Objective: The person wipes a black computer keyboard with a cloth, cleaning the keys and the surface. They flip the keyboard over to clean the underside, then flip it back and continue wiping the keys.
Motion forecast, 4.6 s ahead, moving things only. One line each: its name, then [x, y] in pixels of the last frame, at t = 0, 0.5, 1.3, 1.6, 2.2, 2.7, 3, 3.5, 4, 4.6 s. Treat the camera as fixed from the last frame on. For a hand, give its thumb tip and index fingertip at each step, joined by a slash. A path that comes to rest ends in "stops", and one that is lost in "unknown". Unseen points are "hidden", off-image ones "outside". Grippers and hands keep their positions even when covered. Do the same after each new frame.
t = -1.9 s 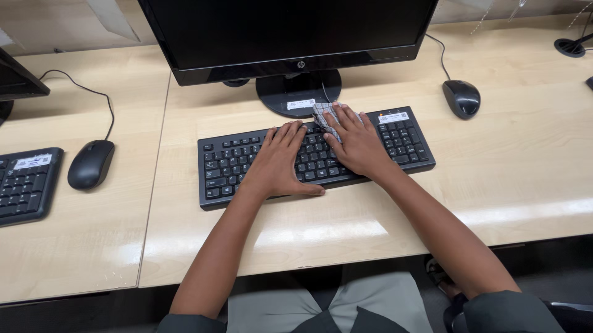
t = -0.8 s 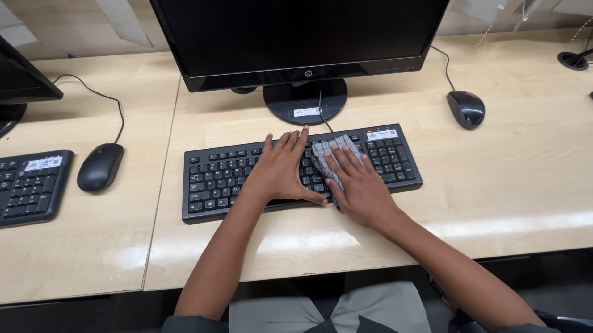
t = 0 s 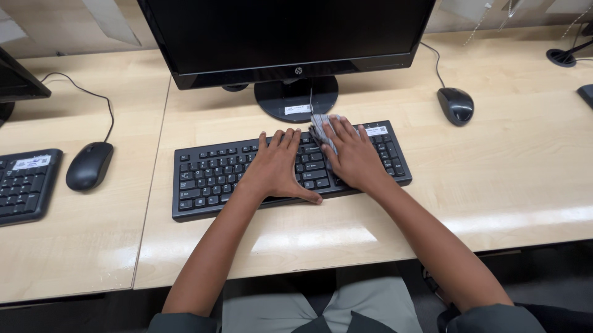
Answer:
grey checked cloth: [326, 132] [348, 151] [345, 126] [358, 153] [360, 137] [360, 123] [373, 151] [376, 125] [372, 127] [358, 133]
left hand: [316, 209]/[292, 133] [341, 203]/[321, 129] [337, 204]/[316, 128] [338, 205]/[316, 128] [342, 206]/[321, 128] stops
right hand: [326, 148]/[327, 124] [342, 171]/[342, 144] [344, 141]/[345, 117] [354, 173]/[356, 144] [357, 158]/[359, 131] [358, 139]/[360, 114] [371, 170]/[376, 142] [374, 141]/[378, 116] [372, 143]/[374, 117] [355, 152]/[356, 126]

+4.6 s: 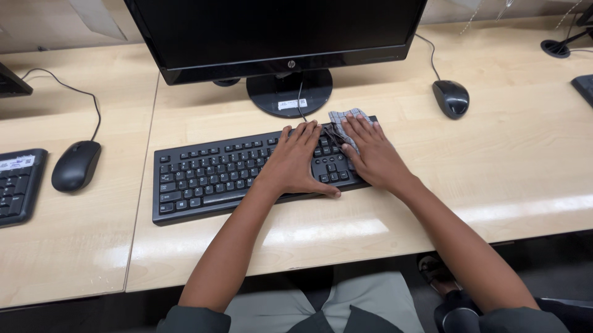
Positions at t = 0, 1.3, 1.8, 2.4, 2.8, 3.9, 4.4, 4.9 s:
grey checked cloth: [348, 129] [330, 146] [355, 119] [341, 120] [364, 130] [368, 126] [372, 138] [349, 141]
left hand: [335, 201]/[313, 126] [300, 136]/[296, 136] [294, 132]/[284, 137] [290, 128]/[281, 137] [298, 133]/[282, 140] [335, 204]/[317, 127] [336, 204]/[317, 127] [329, 183]/[313, 125]
right hand: [345, 148]/[346, 121] [331, 165]/[331, 137] [356, 127]/[359, 109] [340, 126]/[340, 111] [361, 145]/[366, 123] [366, 140]/[371, 120] [366, 155]/[373, 130] [346, 160]/[348, 133]

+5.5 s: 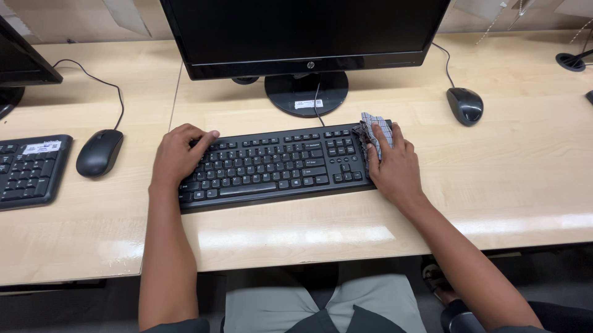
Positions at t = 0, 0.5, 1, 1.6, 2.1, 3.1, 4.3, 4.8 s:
black computer keyboard: [292, 164] [337, 159] [354, 162] [352, 157] [353, 157] [363, 160] [371, 160] [366, 160]
grey checked cloth: [375, 131] [417, 121] [325, 136] [296, 136] [264, 143] [284, 172] [250, 164] [255, 199]
left hand: [219, 135]/[209, 142] [269, 135]/[255, 140] [263, 124]/[269, 131] [220, 121]/[264, 124] [216, 122]/[263, 122] [216, 124]/[261, 114] [241, 124]/[254, 143] [248, 128]/[256, 145]
right hand: [370, 147]/[376, 125] [412, 132]/[422, 115] [327, 154]/[325, 130] [290, 153]/[288, 129] [262, 161]/[257, 137] [292, 172]/[287, 159] [253, 184]/[243, 162] [266, 223]/[250, 209]

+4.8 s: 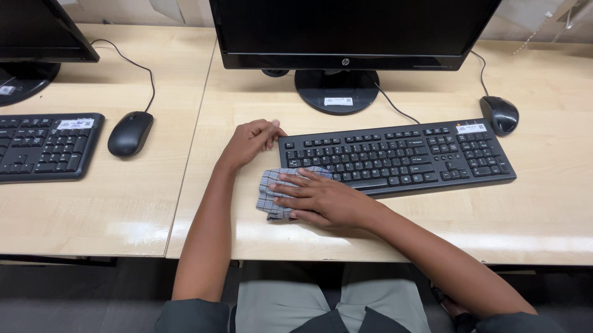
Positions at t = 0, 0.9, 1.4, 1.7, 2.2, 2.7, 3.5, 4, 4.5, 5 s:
grey checked cloth: [283, 192] [281, 141] [296, 148] [303, 164] [326, 132] [352, 137] [290, 170] [283, 172] [320, 135] [338, 134]
left hand: [277, 122]/[282, 139] [261, 110]/[276, 138] [282, 133]/[278, 141] [282, 135]/[279, 139] [282, 136]/[280, 141] [282, 137]/[280, 143] [272, 123]/[280, 141] [268, 116]/[279, 140] [284, 137]/[281, 140] [284, 137]/[281, 142]
right hand: [293, 217]/[276, 202] [287, 157]/[279, 136] [302, 165]/[295, 142] [310, 189]/[302, 164] [330, 150]/[327, 129] [355, 155]/[352, 136] [292, 195]/[286, 172] [285, 196]/[276, 172] [325, 151]/[323, 132] [345, 149]/[342, 131]

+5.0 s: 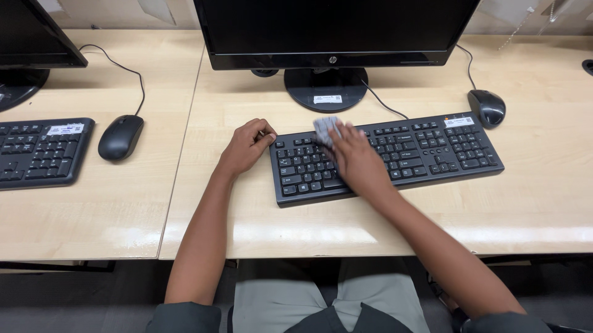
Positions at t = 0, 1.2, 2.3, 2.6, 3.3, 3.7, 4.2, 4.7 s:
grey checked cloth: [328, 131] [271, 142] [348, 126] [306, 151] [338, 167] [273, 190] [326, 189] [297, 144]
left hand: [275, 136]/[272, 141] [247, 119]/[271, 129] [273, 136]/[274, 131] [273, 137]/[276, 134] stops
right hand: [335, 147]/[332, 128] [272, 165]/[267, 147] [352, 141]/[346, 128] [315, 172]/[303, 154] [356, 183]/[334, 169] [295, 213]/[266, 203] [346, 211]/[323, 204] [311, 161]/[298, 140]

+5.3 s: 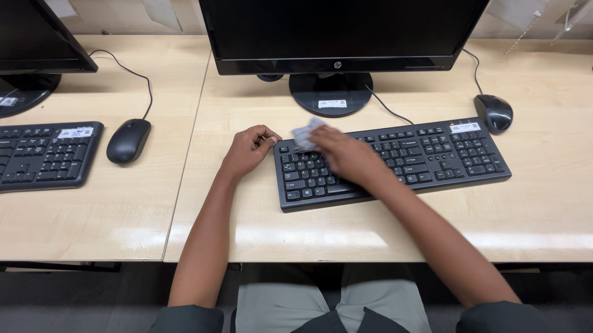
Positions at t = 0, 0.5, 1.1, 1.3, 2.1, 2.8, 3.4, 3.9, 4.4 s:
black computer keyboard: [391, 163] [390, 165] [379, 166] [380, 163] [382, 135] [377, 131] stops
grey checked cloth: [309, 136] [365, 126] [377, 130] [370, 145] [353, 118] [276, 106] [258, 111] [387, 104] [271, 111]
left hand: [274, 142]/[275, 143] [322, 216]/[325, 142] [303, 210]/[309, 137] [302, 201]/[305, 140] [244, 151]/[273, 120] [269, 123]/[270, 113] [262, 126]/[257, 106] [270, 120]/[268, 113] [263, 123]/[263, 121]
right hand: [320, 150]/[310, 134] [374, 139]/[367, 123] [392, 141]/[378, 127] [385, 164]/[372, 151] [365, 148]/[361, 125] [298, 132]/[270, 109] [241, 147]/[244, 105] [375, 121]/[375, 103] [274, 134]/[261, 106]

